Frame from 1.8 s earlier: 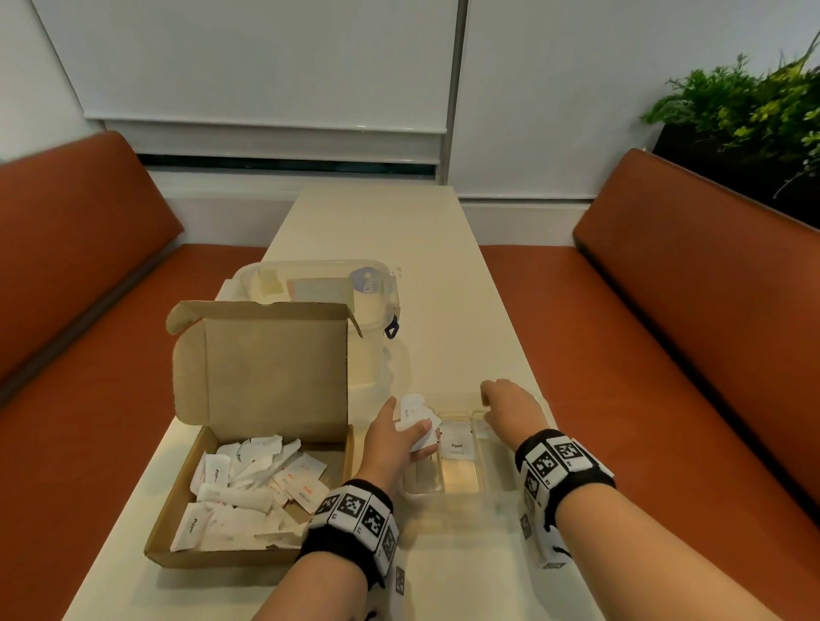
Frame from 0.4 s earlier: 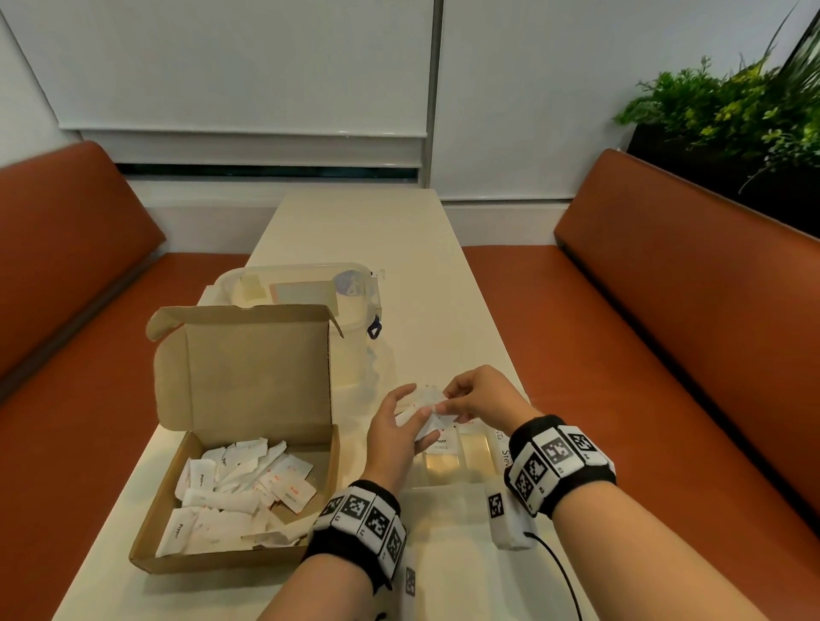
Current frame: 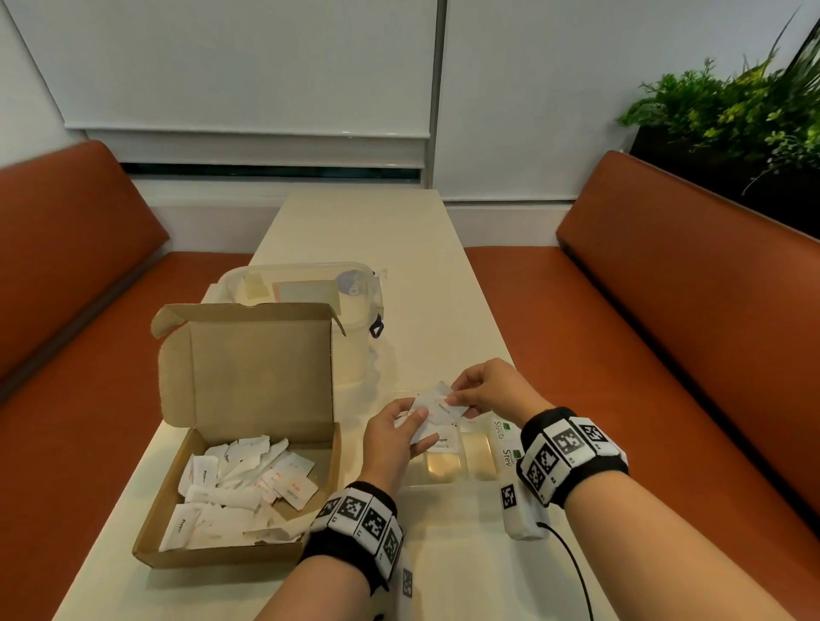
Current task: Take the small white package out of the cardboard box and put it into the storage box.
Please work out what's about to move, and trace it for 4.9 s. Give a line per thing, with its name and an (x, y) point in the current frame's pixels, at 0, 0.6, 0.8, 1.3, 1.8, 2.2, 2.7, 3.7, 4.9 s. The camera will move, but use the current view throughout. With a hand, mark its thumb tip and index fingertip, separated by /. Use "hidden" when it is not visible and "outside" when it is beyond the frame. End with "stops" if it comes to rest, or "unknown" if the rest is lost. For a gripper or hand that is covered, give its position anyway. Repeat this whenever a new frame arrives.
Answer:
bunch of small white packets: (424, 420) (405, 422) (407, 423) (409, 422) (409, 421) (410, 424) (407, 423) (402, 423) (409, 424)
small white packet: (443, 402) (474, 418) (470, 420) (468, 424) (472, 428) (472, 428) hidden hidden hidden
small white packet: hidden hidden hidden hidden (424, 416) (461, 406) (473, 425) hidden (471, 429)
left hand: (424, 406)/(424, 399) (403, 411)/(400, 401) (404, 413)/(401, 402) (404, 414)/(401, 402) (411, 408)/(410, 399) (407, 414)/(398, 393) (403, 416)/(383, 394) (404, 399)/(401, 400) (410, 408)/(413, 404)
right hand: (446, 400)/(450, 397) (479, 406)/(472, 407) (480, 405)/(473, 406) (484, 397)/(474, 403) (424, 405)/(426, 404) (467, 395)/(465, 397) (487, 406)/(477, 409) (409, 414)/(427, 408) (411, 394)/(419, 389)

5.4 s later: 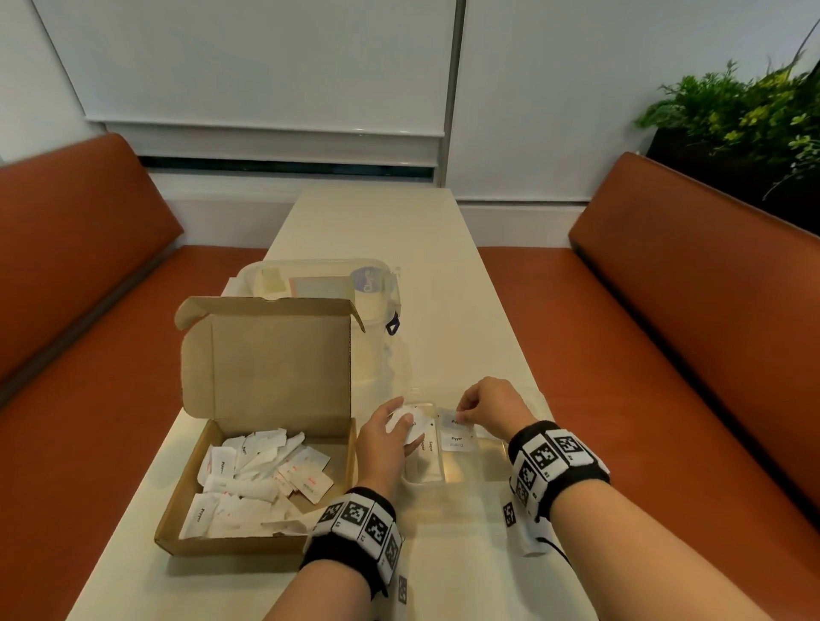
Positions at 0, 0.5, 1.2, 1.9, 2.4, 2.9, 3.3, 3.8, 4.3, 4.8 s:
small white packet: hidden hidden hidden (444, 416) (453, 423) (447, 433) (448, 433) (454, 440) stops
left hand: (406, 414)/(405, 395) (408, 415)/(407, 396) (413, 412)/(417, 402) (424, 400)/(428, 397) (401, 409)/(410, 400) (401, 411)/(409, 399) (401, 412)/(410, 399) (411, 423)/(410, 383) (415, 411)/(423, 399) (414, 406)/(417, 402)
right hand: (458, 416)/(459, 415) (461, 429)/(457, 428) (424, 401)/(435, 414) (434, 398)/(440, 387) (459, 413)/(459, 411) (463, 427)/(457, 428) (459, 422)/(458, 424) (415, 412)/(426, 407) (439, 390)/(433, 387) (428, 409)/(435, 408)

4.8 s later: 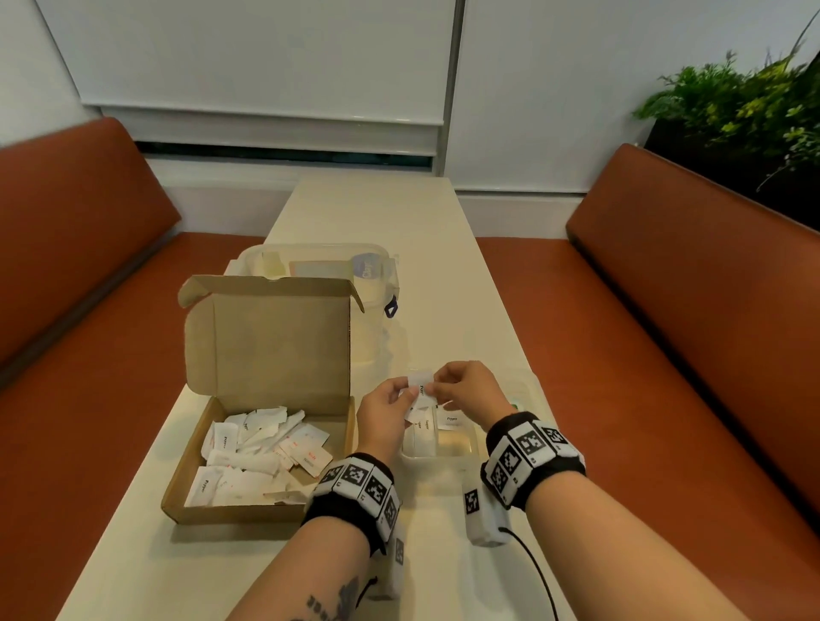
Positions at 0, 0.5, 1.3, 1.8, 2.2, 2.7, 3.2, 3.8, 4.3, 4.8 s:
small white packet: (423, 389) (444, 413) (444, 411) (450, 417) hidden hidden hidden hidden hidden hidden
small white packet: hidden hidden hidden (423, 401) (434, 401) (447, 391) (448, 415) (445, 417) (451, 421) hidden
small white packet: hidden hidden hidden hidden hidden (428, 411) (427, 410) (427, 411) (446, 401) (446, 416)
right hand: (425, 387)/(432, 387) (455, 406)/(447, 406) (450, 401)/(452, 403) (428, 389)/(425, 386) (429, 382)/(426, 378) (451, 385)/(451, 384) (454, 411)/(450, 412) (457, 405)/(453, 408) (448, 394)/(449, 395) (452, 419)/(449, 414)

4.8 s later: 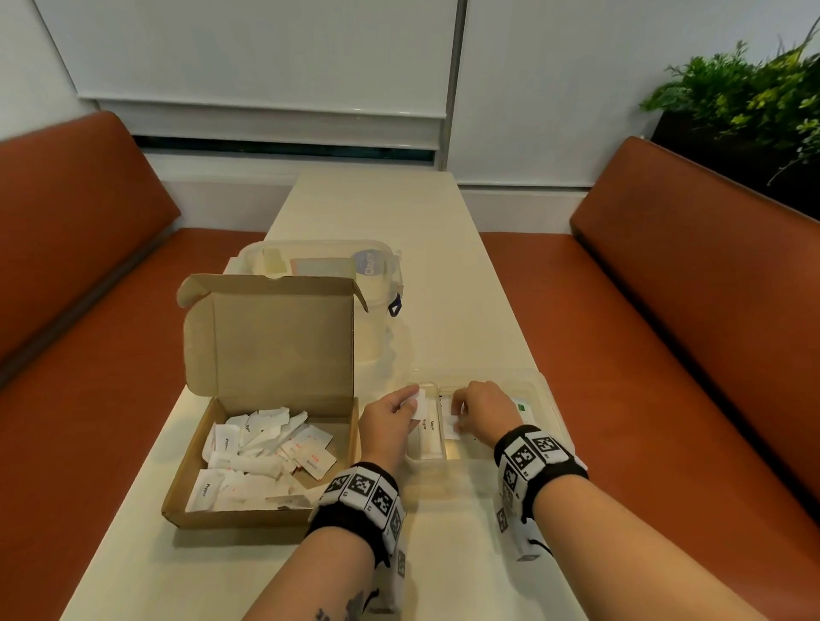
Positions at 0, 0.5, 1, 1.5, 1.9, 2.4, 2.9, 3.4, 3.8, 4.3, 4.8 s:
small white packet: hidden hidden (434, 392) (457, 406) (452, 416) stops
bunch of white packets and sachets: hidden hidden hidden hidden hidden hidden (279, 427) (288, 431) (260, 386) (263, 387) (274, 391)
left hand: (409, 399)/(414, 381) (409, 397)/(415, 379) (429, 389)/(434, 384) (405, 396)/(393, 377) (395, 399)/(392, 385) (393, 381)/(391, 384) (275, 440)/(261, 409) (267, 422)/(279, 411) (246, 382)/(254, 381) (252, 379)/(261, 375) (284, 386)/(286, 370)
right hand: (458, 420)/(454, 415) (451, 406)/(457, 401) (439, 384)/(440, 376) (465, 393)/(464, 398) (465, 411)/(459, 406) (430, 372)/(441, 370) (300, 442)/(300, 436) (309, 448)/(308, 438) (300, 424)/(303, 427) (289, 393)/(298, 376) (299, 375)/(286, 362)

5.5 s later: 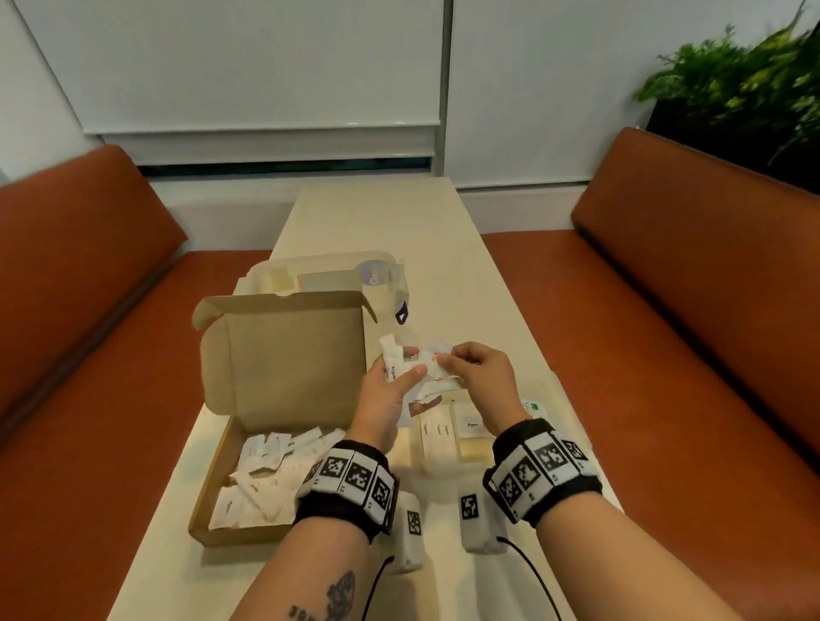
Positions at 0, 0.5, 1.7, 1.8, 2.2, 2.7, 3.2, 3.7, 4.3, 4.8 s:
bunch of white packets and sachets: (414, 373) (463, 381) (446, 391) (447, 392) (449, 391) (451, 392) (435, 395) (416, 385) (415, 382) (400, 382)
small white packet: (437, 364) (485, 379) (501, 411) (499, 410) (498, 409) hidden hidden hidden hidden hidden
narrow white sachet: hidden hidden hidden hidden hidden hidden (467, 381) (445, 374) (447, 402) (451, 398)
left hand: (424, 369)/(420, 354) (471, 384)/(460, 364) (444, 383)/(437, 368) (445, 384)/(437, 369) (448, 385)/(440, 369) (451, 387)/(446, 369) (434, 384)/(434, 370) (421, 370)/(427, 370) (426, 367)/(433, 370) (402, 370)/(406, 371)
right hand: (438, 357)/(445, 367) (484, 381)/(494, 388) (524, 397)/(516, 401) (521, 402)/(515, 404) (510, 404)/(507, 394) (489, 382)/(495, 386) (462, 379)/(463, 375) (457, 385)/(454, 381) (434, 386)/(443, 383) (449, 393)/(457, 394)

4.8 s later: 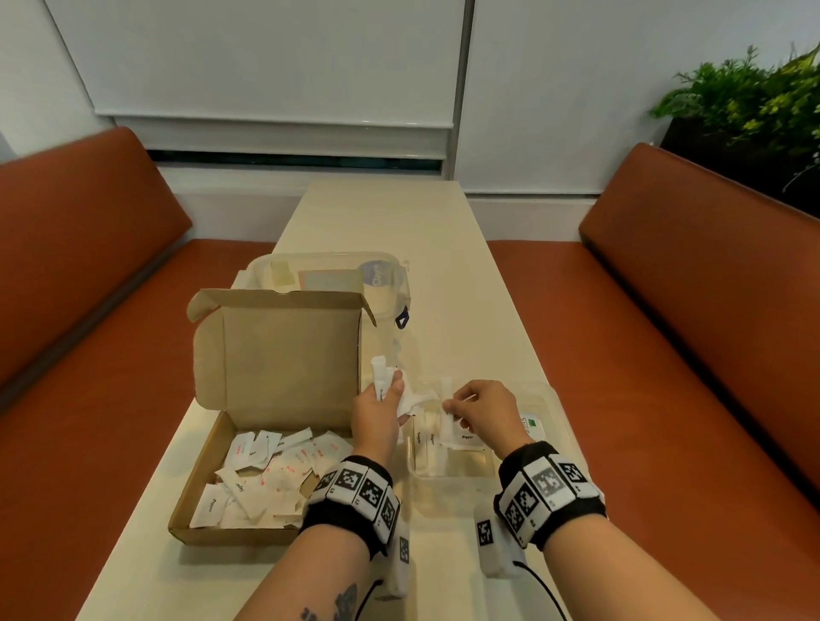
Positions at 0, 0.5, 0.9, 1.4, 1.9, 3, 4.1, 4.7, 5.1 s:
bunch of white packets and sachets: (396, 388) (395, 396) (399, 393) (399, 389) (400, 392) (397, 379) (422, 391) (429, 397) (445, 398)
narrow white sachet: (447, 408) (430, 440) (429, 439) (438, 442) (438, 442) hidden hidden hidden hidden
narrow white sachet: hidden (421, 400) (427, 400) (431, 397) (433, 374) (436, 430) (443, 450) (443, 450) hidden
small white packet: hidden hidden hidden hidden hidden hidden (434, 388) (451, 390) (478, 396)
left hand: (398, 376)/(402, 377) (397, 386)/(398, 377) (402, 388)/(403, 375) (404, 388)/(412, 374) (411, 378)/(416, 379) (399, 375)/(400, 363) (426, 392)/(420, 364) (429, 394)/(429, 372) (455, 391)/(459, 388)
right hand: (445, 403)/(453, 405) (452, 422)/(440, 419) (441, 426)/(434, 417) (443, 385)/(442, 383) (462, 382)/(454, 383) (447, 421)/(450, 413) (439, 376)/(441, 385) (460, 385)/(466, 388) (483, 397)/(492, 378)

